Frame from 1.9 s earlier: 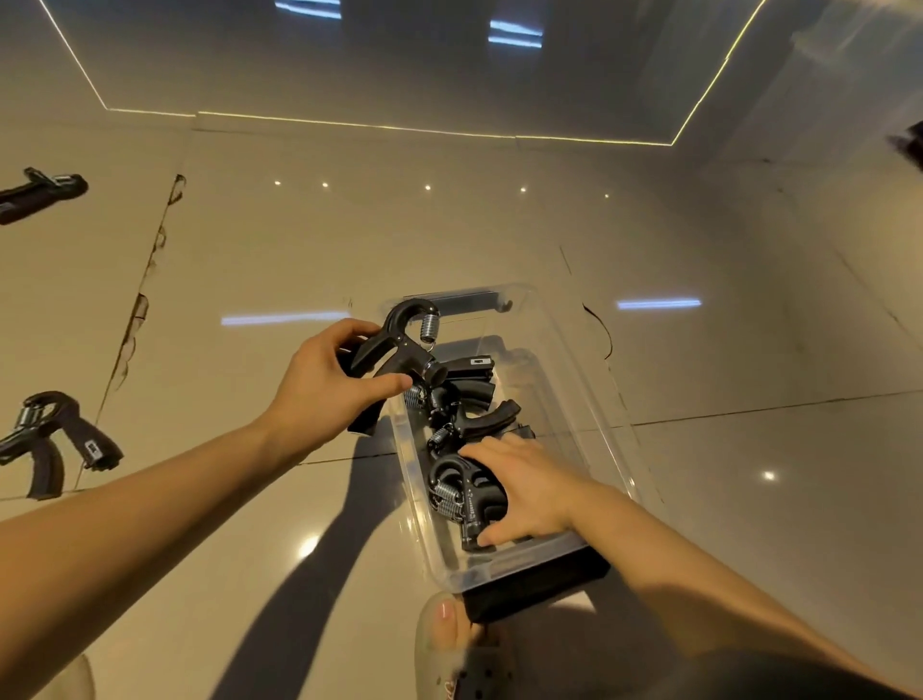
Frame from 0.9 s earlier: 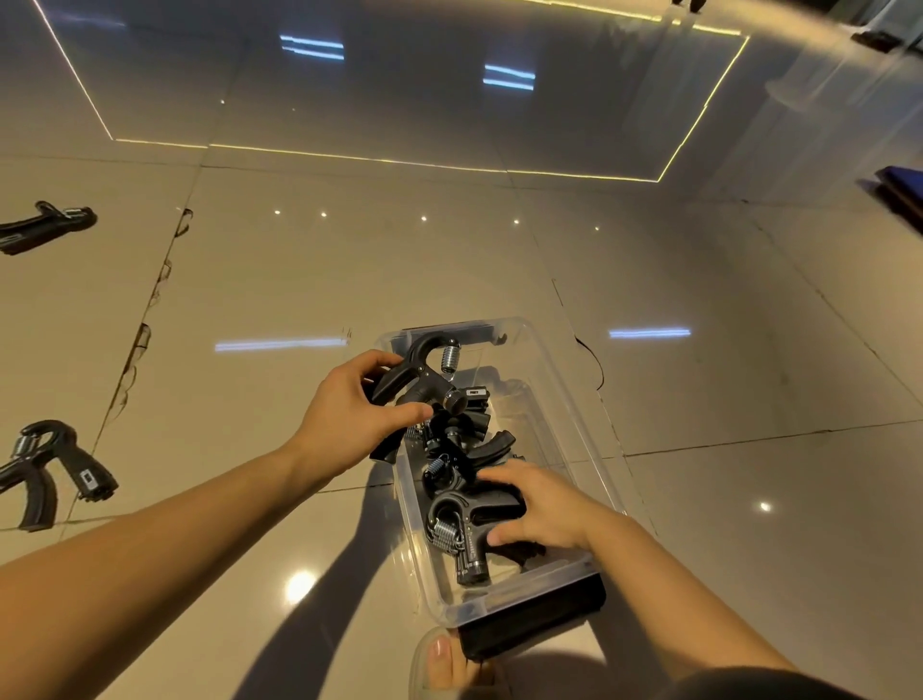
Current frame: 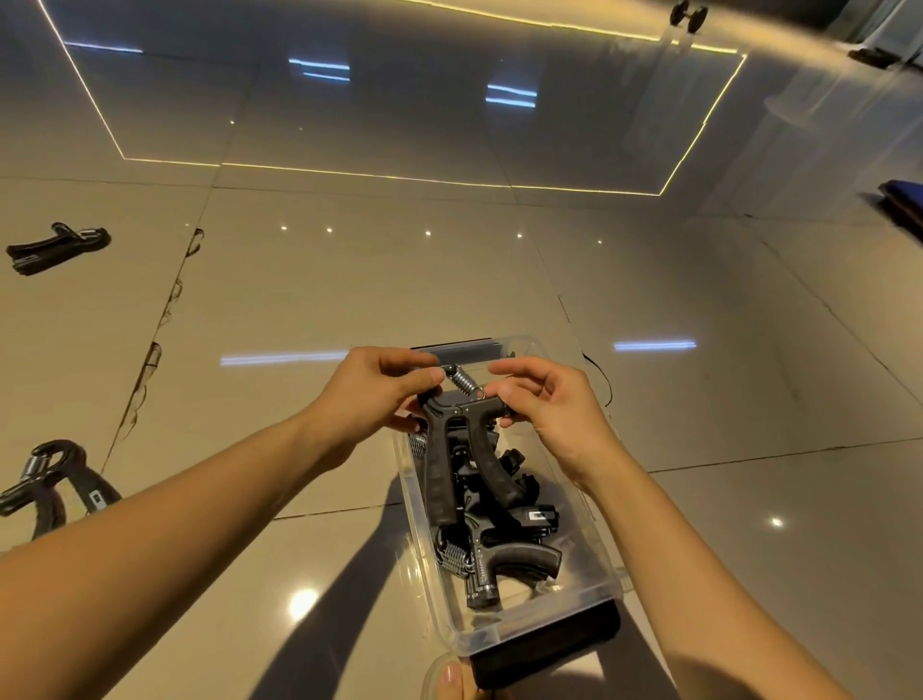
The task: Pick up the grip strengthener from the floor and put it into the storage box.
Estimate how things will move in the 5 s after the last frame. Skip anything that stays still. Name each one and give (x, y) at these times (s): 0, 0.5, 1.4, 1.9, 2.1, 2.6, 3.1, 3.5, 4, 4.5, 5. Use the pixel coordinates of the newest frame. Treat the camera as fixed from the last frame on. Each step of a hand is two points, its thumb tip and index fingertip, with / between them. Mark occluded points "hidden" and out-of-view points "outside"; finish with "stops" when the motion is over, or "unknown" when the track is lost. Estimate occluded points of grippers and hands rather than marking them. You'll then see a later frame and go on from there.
black grip strengthener: (461, 433) (472, 427) (470, 475) (472, 482) stops
black grip strengthener: (55, 483) (55, 483) (55, 483) (55, 483) (55, 483) (55, 483) (55, 483) (37, 484) (49, 493) (32, 392) outside
left hand: (437, 371)/(440, 362) (436, 412)/(434, 405) (420, 444)/(384, 396) (412, 444)/(381, 392) (330, 432)/(312, 388) outside outside outside outside outside outside
right hand: (499, 387)/(490, 369) (448, 464)/(487, 369) (474, 509)/(459, 431) (473, 484)/(464, 420) (449, 409)/(446, 369) (37, 363)/(43, 322) outside outside/(67, 449) (38, 503)/(77, 469) (7, 407)/(87, 346) (27, 459)/(113, 396)

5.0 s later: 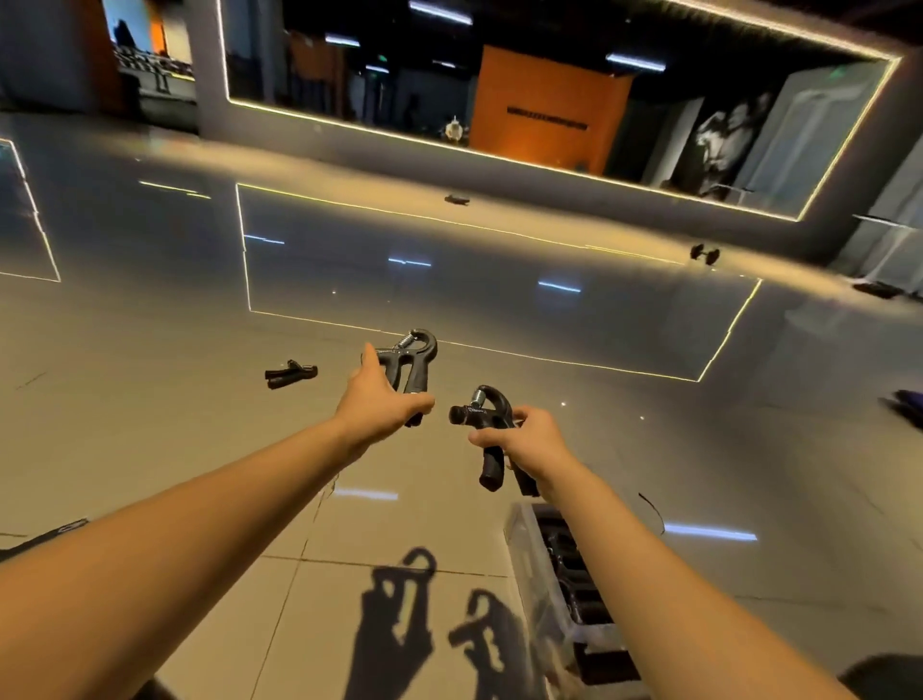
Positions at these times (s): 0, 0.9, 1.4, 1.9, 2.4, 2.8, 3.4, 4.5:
black grip strengthener: (495, 430) (591, 498) (555, 509) (554, 509) (576, 494) stops
black grip strengthener: (408, 367) (521, 450) (508, 461) (516, 462) (511, 456) (538, 446) (527, 466) (566, 497)
left hand: (437, 406)/(391, 347) (536, 483)/(520, 452) (522, 489)/(508, 456) (525, 489)/(519, 454) (534, 489)/(492, 447) (533, 446)/(495, 419) (497, 448)/(499, 456) (527, 501)/(505, 477)
right hand: (472, 438)/(494, 423) (580, 514)/(584, 480) (551, 526)/(537, 493) (548, 519)/(537, 492) (546, 451)/(541, 459) (542, 427)/(532, 423) (531, 480)/(519, 446) (578, 505)/(567, 478)

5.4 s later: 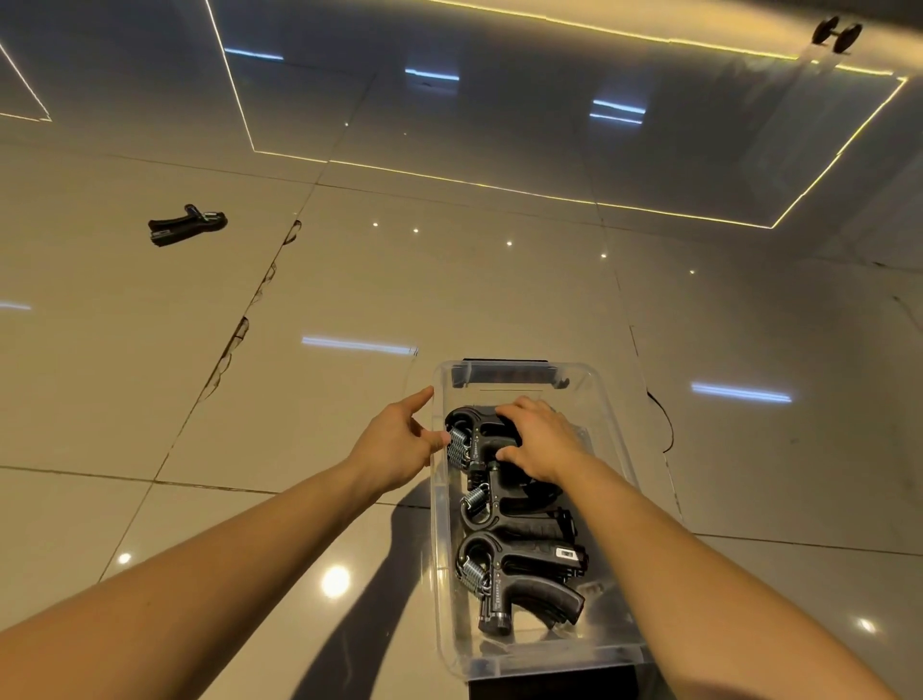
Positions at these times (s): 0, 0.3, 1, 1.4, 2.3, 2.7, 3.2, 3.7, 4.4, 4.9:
black grip strengthener: (485, 436) (495, 453) stops
black grip strengthener: hidden hidden outside outside outside outside outside hidden (538, 461) (522, 489)
black grip strengthener: hidden hidden outside outside outside outside hidden hidden (344, 410) (401, 442)
left hand: (451, 430)/(429, 381) (354, 418)/(354, 360) outside outside outside outside outside unknown
right hand: (495, 450)/(497, 402) (490, 362)/(484, 340) outside outside outside outside outside outside (545, 544)/(582, 410) (556, 540)/(536, 461)

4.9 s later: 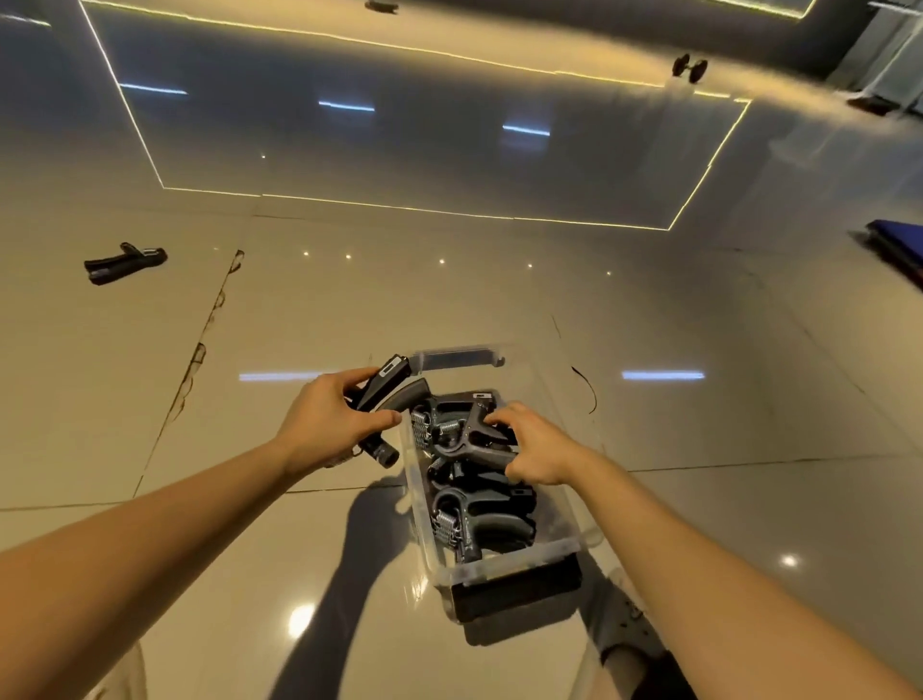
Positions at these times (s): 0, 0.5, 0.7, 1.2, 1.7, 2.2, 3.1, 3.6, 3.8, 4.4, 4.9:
black grip strengthener: (479, 440) (463, 457) (464, 458) (467, 459) (474, 467) stops
black grip strengthener: (379, 406) (385, 399) (390, 402) (393, 405) (421, 394) (434, 393) (439, 371) (454, 376) (455, 396) (445, 405) (444, 404)
left hand: (401, 414)/(387, 366) (400, 410)/(384, 364) (405, 413)/(391, 366) (408, 414)/(395, 368) (433, 406)/(424, 359) (446, 412)/(452, 357) (387, 365)/(388, 366) (407, 360)/(404, 365) (425, 416)/(392, 370) (425, 432)/(394, 367) (393, 423)/(365, 358)
right hand: (511, 476)/(488, 420) (499, 476)/(465, 440) (500, 472)/(469, 438) (506, 472)/(476, 437) (479, 358)/(471, 362) (451, 357)/(444, 361) (486, 356)/(480, 355) (477, 399)/(482, 352) (481, 410)/(485, 366) (467, 418)/(469, 380) (494, 373)/(489, 355)

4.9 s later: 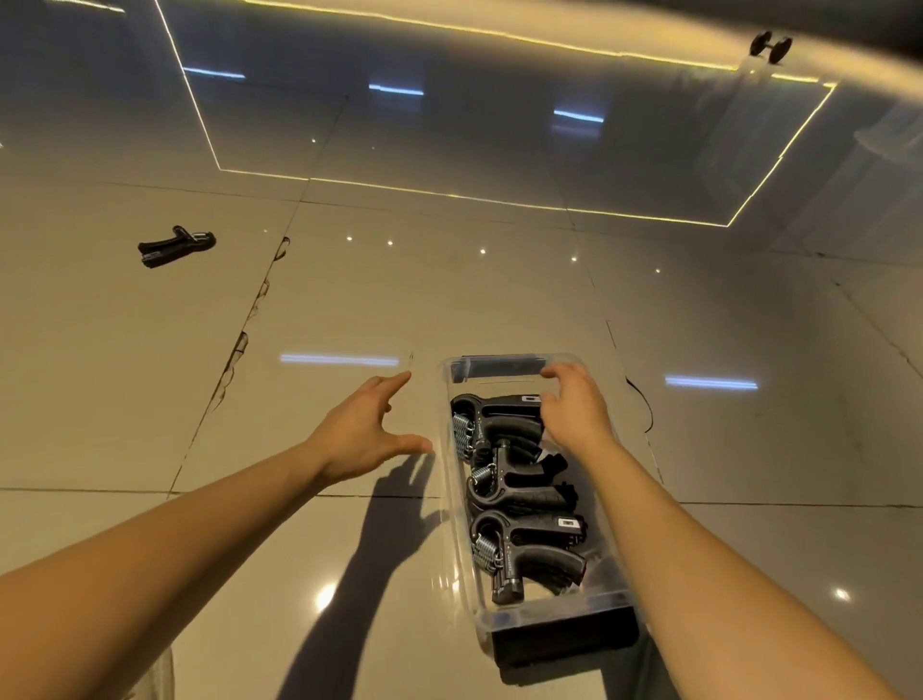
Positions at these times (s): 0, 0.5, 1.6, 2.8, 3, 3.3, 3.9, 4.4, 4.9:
black grip strengthener: hidden hidden outside outside outside outside outside outside (200, 362)
black grip strengthener: hidden hidden outside outside outside outside outside outside (535, 491)
left hand: (438, 444)/(410, 367) (70, 459)/(42, 370) outside outside outside outside outside unknown
right hand: (547, 390)/(542, 370) (261, 361)/(253, 345) outside outside outside outside outside outside (480, 527)/(565, 406)

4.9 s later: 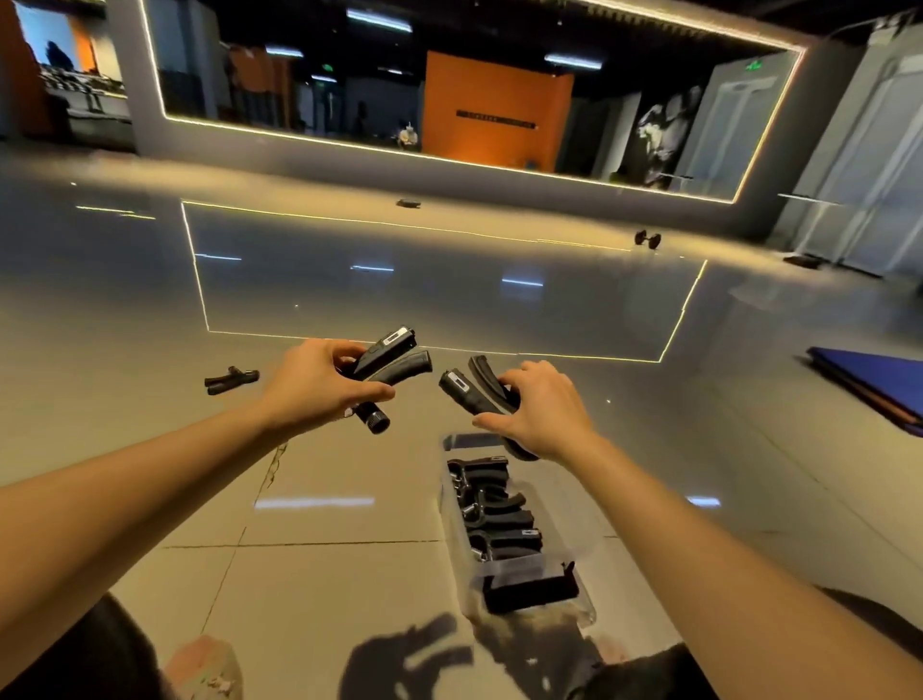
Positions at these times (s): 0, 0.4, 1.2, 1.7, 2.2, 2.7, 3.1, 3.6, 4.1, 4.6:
black grip strengthener: (381, 372) (429, 421) (469, 410) (496, 430) (504, 441) (502, 436) (498, 437) (490, 425) (494, 413) (494, 417)
black grip strengthener: (485, 398) (518, 431) (518, 403) (532, 406) (545, 415) (550, 396) (545, 389) (539, 390) (550, 401) (555, 426)
left hand: (392, 390)/(376, 353) (442, 430)/(428, 403) (480, 422)/(466, 402) (501, 442)/(497, 420) (512, 447)/(510, 422) (483, 417)/(484, 430) (469, 417)/(466, 442) (471, 414)/(469, 428) (463, 408)/(470, 400) (465, 423)/(471, 414)
right hand: (470, 414)/(495, 387) (500, 439)/(515, 434) (504, 390)/(508, 406) (517, 390)/(512, 407) (516, 404)/(532, 389) (523, 397)/(535, 371) (520, 395)/(530, 360) (517, 404)/(526, 364) (522, 401)/(540, 370) (527, 420)/(528, 399)

